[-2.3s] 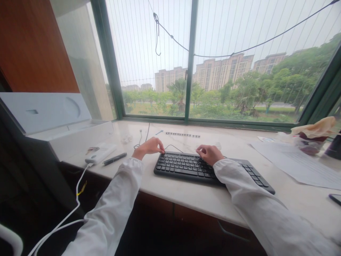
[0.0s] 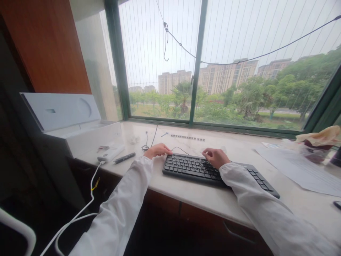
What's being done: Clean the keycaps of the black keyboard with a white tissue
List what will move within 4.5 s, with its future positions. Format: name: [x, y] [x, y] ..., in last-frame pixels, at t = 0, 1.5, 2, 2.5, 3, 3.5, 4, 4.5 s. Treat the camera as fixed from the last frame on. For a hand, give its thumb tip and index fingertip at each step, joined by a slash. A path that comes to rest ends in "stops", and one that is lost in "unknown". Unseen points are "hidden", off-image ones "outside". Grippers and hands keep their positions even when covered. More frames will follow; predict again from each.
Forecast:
right hand: [203, 154]/[203, 155] [171, 153]/[172, 154] stops

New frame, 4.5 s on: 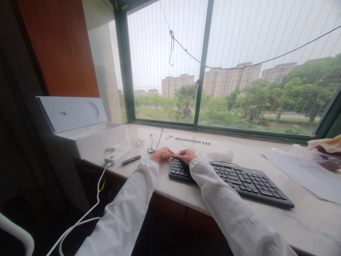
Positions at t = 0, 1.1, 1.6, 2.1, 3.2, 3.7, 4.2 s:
left hand: [179, 158]/[176, 159] [179, 158]/[176, 159] [179, 158]/[176, 158] [180, 158]/[176, 159] [179, 158]/[175, 159] [172, 150]/[174, 150] [165, 148]/[169, 143]
right hand: [176, 157]/[177, 157] [176, 157]/[177, 157] [175, 157]/[177, 157] [175, 157]/[177, 157] [176, 157]/[177, 158] [195, 147]/[195, 148] [225, 152]/[233, 153]

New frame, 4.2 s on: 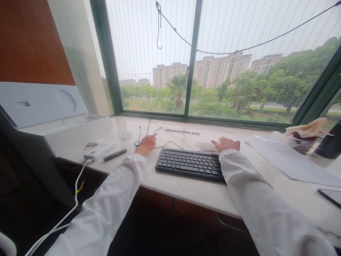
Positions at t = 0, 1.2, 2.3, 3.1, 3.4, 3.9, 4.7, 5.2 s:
white tissue: [205, 146] [215, 138] [195, 139] [195, 139] [197, 142] [196, 140] [198, 138] [199, 142]
black keycap: [166, 130] hidden [191, 139] hidden hidden [194, 139] [193, 138] hidden
left hand: [153, 140]/[158, 135] [167, 130]/[166, 129] [192, 141]/[192, 139] [195, 142]/[192, 140] [195, 144]/[192, 142] [193, 140]/[193, 139] stops
right hand: [213, 141]/[220, 142] [212, 146]/[210, 147] [197, 138]/[195, 139] [192, 140]/[192, 144] [192, 142]/[193, 147] [197, 135]/[194, 143] [194, 139]/[194, 142] [194, 137]/[193, 140]

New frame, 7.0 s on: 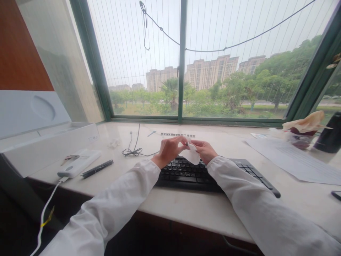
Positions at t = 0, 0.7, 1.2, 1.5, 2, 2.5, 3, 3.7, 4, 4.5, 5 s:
white tissue: [191, 154] [192, 153] [193, 154] [194, 156] [199, 146] [191, 152] stops
black keycap: [187, 144] [189, 142] [187, 142] [186, 141] [185, 140] [170, 148] [160, 157] stops
left hand: [190, 147]/[186, 143] [190, 145]/[189, 143] [186, 146]/[188, 144] [187, 147]/[188, 145] [187, 145]/[186, 141] [169, 149]/[172, 148] [159, 158]/[162, 156] stops
right hand: [188, 144]/[185, 142] [188, 144]/[187, 142] [186, 145]/[185, 145] [186, 146]/[186, 148] [195, 139]/[196, 139] [188, 149]/[187, 147] [178, 157]/[176, 159] stops

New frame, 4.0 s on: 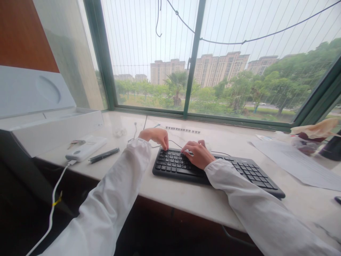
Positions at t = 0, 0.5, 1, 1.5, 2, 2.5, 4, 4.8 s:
right hand: [184, 152]/[182, 154] [184, 152]/[182, 154] [184, 152]/[181, 154] [178, 153]/[173, 150] [172, 154]/[170, 156] [170, 152]/[172, 157] [171, 151]/[173, 157] [185, 141]/[187, 149]

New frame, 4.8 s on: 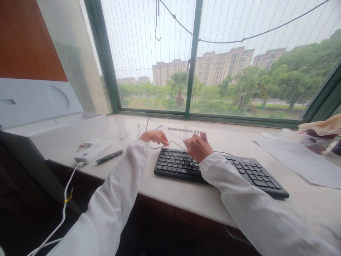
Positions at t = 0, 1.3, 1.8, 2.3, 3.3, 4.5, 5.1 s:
white tissue: [202, 147] [202, 147] [202, 147] [202, 147] [202, 147] [215, 141] [209, 139]
black keycap: [168, 129] [168, 129] [168, 129] [168, 129] [168, 129] [169, 127] [184, 126]
left hand: [170, 147]/[167, 147] [172, 152]/[167, 145] [188, 166]/[181, 154] [191, 163]/[183, 153] [182, 140]/[182, 141] [169, 128]/[169, 127] [187, 127]/[186, 126]
right hand: [186, 142]/[188, 150] [210, 139]/[215, 143] [219, 140]/[223, 143] [216, 139]/[220, 143] [199, 147]/[205, 148] [196, 144]/[196, 146] [198, 138]/[197, 143]

